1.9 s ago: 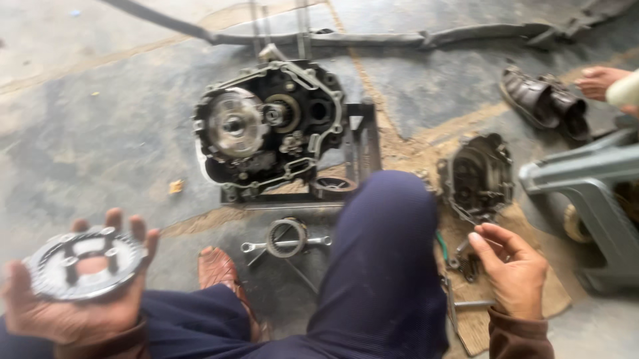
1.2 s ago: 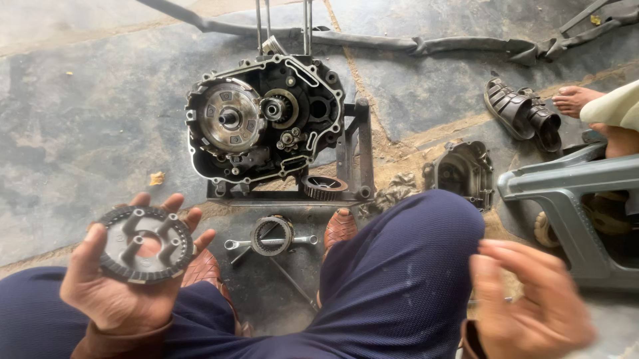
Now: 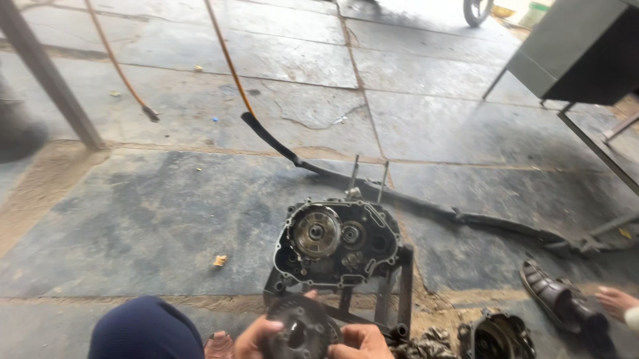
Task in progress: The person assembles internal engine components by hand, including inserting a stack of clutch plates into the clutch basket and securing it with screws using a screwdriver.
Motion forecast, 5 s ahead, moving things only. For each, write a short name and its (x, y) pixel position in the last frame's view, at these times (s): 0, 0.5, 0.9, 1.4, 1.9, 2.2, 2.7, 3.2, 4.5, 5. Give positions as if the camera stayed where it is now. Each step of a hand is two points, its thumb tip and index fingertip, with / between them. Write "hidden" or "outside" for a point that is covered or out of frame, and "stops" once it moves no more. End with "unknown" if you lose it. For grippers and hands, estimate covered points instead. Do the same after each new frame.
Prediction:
silver clutch pressure plate with four posts: (298, 330) (300, 325) (315, 327) (327, 324) (378, 327) (370, 311) (362, 311) (358, 303) (337, 299) (337, 299)
rusty splined clutch hub: hidden hidden hidden hidden (270, 325) (262, 306) (255, 302) (247, 291) (268, 304) (277, 312)
left hand: (257, 327)/(286, 321) (283, 307)/(303, 307) (301, 318)/(314, 314) (302, 318)/(321, 325) (254, 287)/(266, 289) (248, 287)/(250, 277) (236, 283)/(251, 273) (197, 276)/(227, 264) (221, 277)/(249, 272) (227, 282)/(261, 277)
right hand: (334, 349)/(330, 347) (323, 347)/(318, 325) (340, 317)/(333, 320) (344, 318)/(340, 307) (385, 321)/(392, 309) (381, 313)/(386, 306) (369, 318)/(380, 311) (370, 306)/(391, 299) (338, 337)/(341, 331) (282, 351)/(277, 337)

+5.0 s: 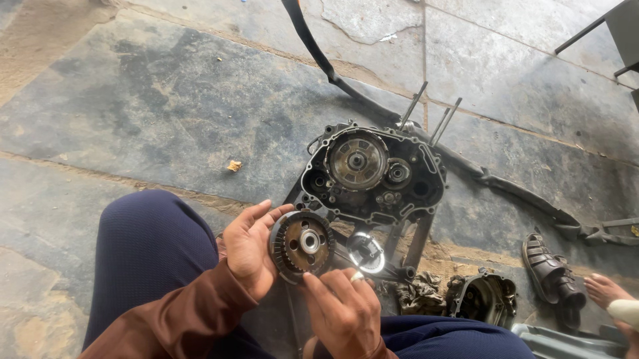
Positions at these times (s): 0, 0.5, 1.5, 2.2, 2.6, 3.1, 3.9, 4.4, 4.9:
rusty splined clutch hub: (303, 244) (305, 247) (310, 250) (285, 217) (279, 216) (279, 216) (272, 216) (274, 213) (281, 220)
dark clutch friction ring: (299, 246) (301, 249) (305, 251) (280, 219) (274, 218) (275, 218) (267, 219) hidden hidden
smooth steel clutch ring: hidden hidden hidden (298, 265) (298, 259) (299, 257) (300, 238) (273, 214) (279, 222)
left hand: (264, 202)/(295, 206) (267, 204)/(298, 207) (276, 205)/(307, 209) (240, 184)/(271, 181) (231, 183)/(262, 180) (232, 182)/(264, 179) (225, 186)/(251, 181) (222, 186)/(253, 180) (230, 188)/(264, 183)
right hand: (309, 286)/(309, 273) (296, 286)/(321, 256) (302, 291)/(345, 231) (319, 265)/(319, 259) (289, 281)/(296, 274) (297, 274)/(298, 276) (311, 223)/(317, 214) (261, 261)/(301, 218) (270, 258)/(316, 193)

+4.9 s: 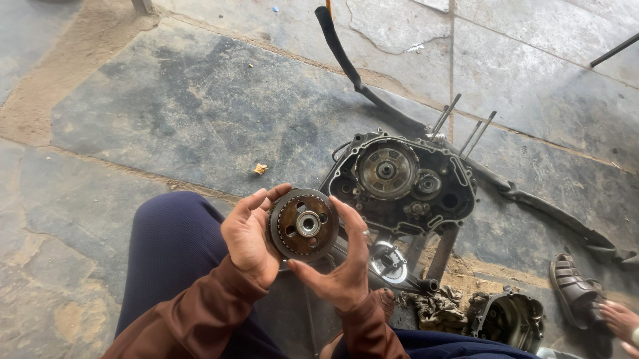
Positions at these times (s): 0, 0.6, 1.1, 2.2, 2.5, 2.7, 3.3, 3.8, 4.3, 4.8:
rusty splined clutch hub: (305, 224) (287, 214) (290, 212) (272, 202) stops
smooth steel clutch ring: (304, 225) (285, 214) (288, 214) hidden hidden hidden hidden hidden hidden hidden
dark clutch friction ring: hidden (318, 270) (314, 267) (271, 201) (271, 204) (270, 205) (275, 208) (274, 208) (274, 208) hidden
smooth steel clutch ring: hidden hidden hidden hidden hidden hidden (312, 268) (313, 268) (307, 235) (273, 204)
left hand: (258, 191)/(288, 187) (239, 184)/(268, 179) (242, 181)/(269, 177) (219, 175)/(249, 169) (216, 175)/(251, 169) (218, 175)/(251, 168) stops
right hand: (293, 261)/(340, 199) (314, 252)/(317, 244) (310, 291)/(316, 284) (276, 236)/(276, 224) (284, 237)/(285, 227) (291, 242)/(302, 231) (302, 279)/(304, 275) (306, 276)/(310, 274) (306, 231)/(303, 233) (274, 239)/(277, 227)

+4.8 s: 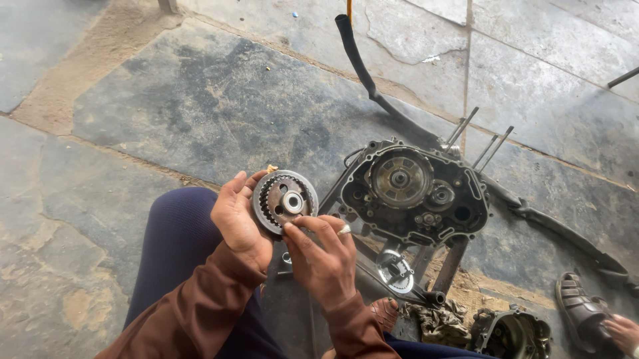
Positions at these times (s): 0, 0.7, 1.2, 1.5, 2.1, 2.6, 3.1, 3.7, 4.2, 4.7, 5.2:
dark clutch friction ring: hidden hidden hidden hidden (323, 270) (320, 263) (308, 234) (297, 207) (290, 211) (282, 206) (281, 204)
dark clutch friction ring: hidden hidden hidden hidden hidden hidden hidden hidden hidden (331, 208) (315, 271)
right hand: (285, 235)/(289, 224) (285, 246)/(317, 202) (287, 251)/(328, 191) (291, 254)/(336, 192) (311, 283)/(314, 280) (313, 278)/(318, 274) (308, 236)/(309, 236) (287, 245)/(291, 233) (290, 248)/(291, 240) (336, 214)/(338, 211) (324, 264)/(321, 265)

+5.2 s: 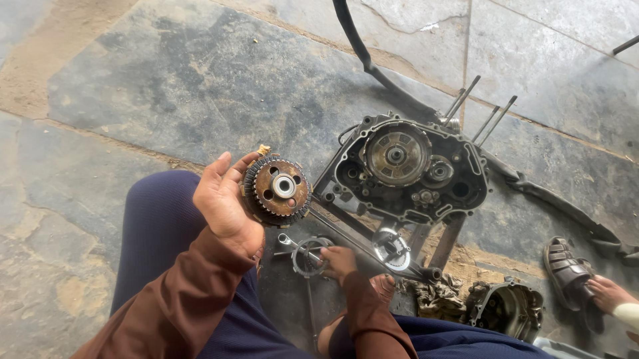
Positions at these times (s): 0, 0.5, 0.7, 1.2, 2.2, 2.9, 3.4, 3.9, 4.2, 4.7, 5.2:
smooth steel clutch ring: hidden hidden hidden (322, 246) (321, 221) (282, 192) (289, 195) (285, 197) (277, 188) (276, 186) (278, 193)
dark clutch friction ring: (313, 256) (312, 246) (310, 237) stops
left hand: (222, 156)/(256, 151) (227, 155)/(261, 152) (227, 156)/(261, 153) (225, 154)/(261, 150) (228, 158)/(262, 155) (224, 157)/(262, 154) (232, 159)/(270, 156) (231, 160)/(269, 157) (222, 155)/(255, 149) (220, 152)/(255, 146) (225, 159)/(259, 154)
right hand: (322, 248)/(319, 249) (317, 259)/(317, 258) (317, 269)/(321, 266) (322, 265)/(328, 262) (319, 207)/(324, 202) (279, 239)/(323, 185) (277, 236)/(331, 171) (284, 240)/(334, 176) (313, 228)/(314, 226) (312, 273)/(315, 270) (312, 268)/(314, 264)

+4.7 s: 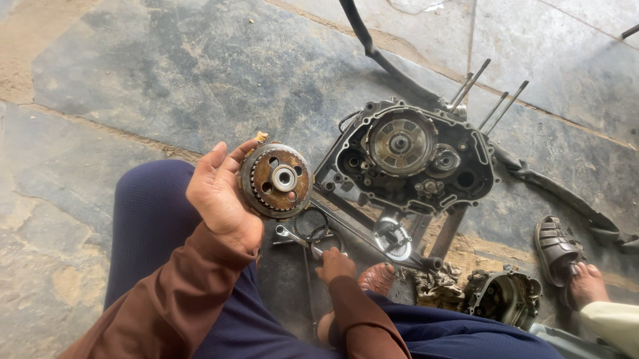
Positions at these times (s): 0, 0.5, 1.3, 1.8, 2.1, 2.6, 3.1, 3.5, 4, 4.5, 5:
rusty splined clutch hub: (278, 181) (280, 188) (279, 187) (278, 188) (274, 189) (274, 188) (288, 198) (298, 209) stops
dark clutch friction ring: (312, 224) (312, 224) (322, 249) (314, 214) (270, 198) (239, 211) (267, 211) hidden hidden hidden hidden
left hand: (216, 146)/(253, 139) (221, 154)/(257, 148) (219, 152)/(257, 147) (220, 152)/(256, 148) (217, 155)/(250, 150) (216, 156)/(251, 151) (239, 160)/(273, 152) (270, 171)/(296, 167) (267, 172)/(299, 176) (276, 175)/(301, 176) (281, 179)/(294, 179)
right hand: (314, 266)/(316, 263) (313, 261)/(315, 257) (308, 263)/(311, 256) (303, 205)/(307, 199) (304, 203)/(310, 194) (269, 231)/(270, 220) (272, 228)/(281, 192) (278, 230)/(280, 200) (277, 231)/(275, 211) (289, 235)/(284, 215) (332, 219)/(323, 192)

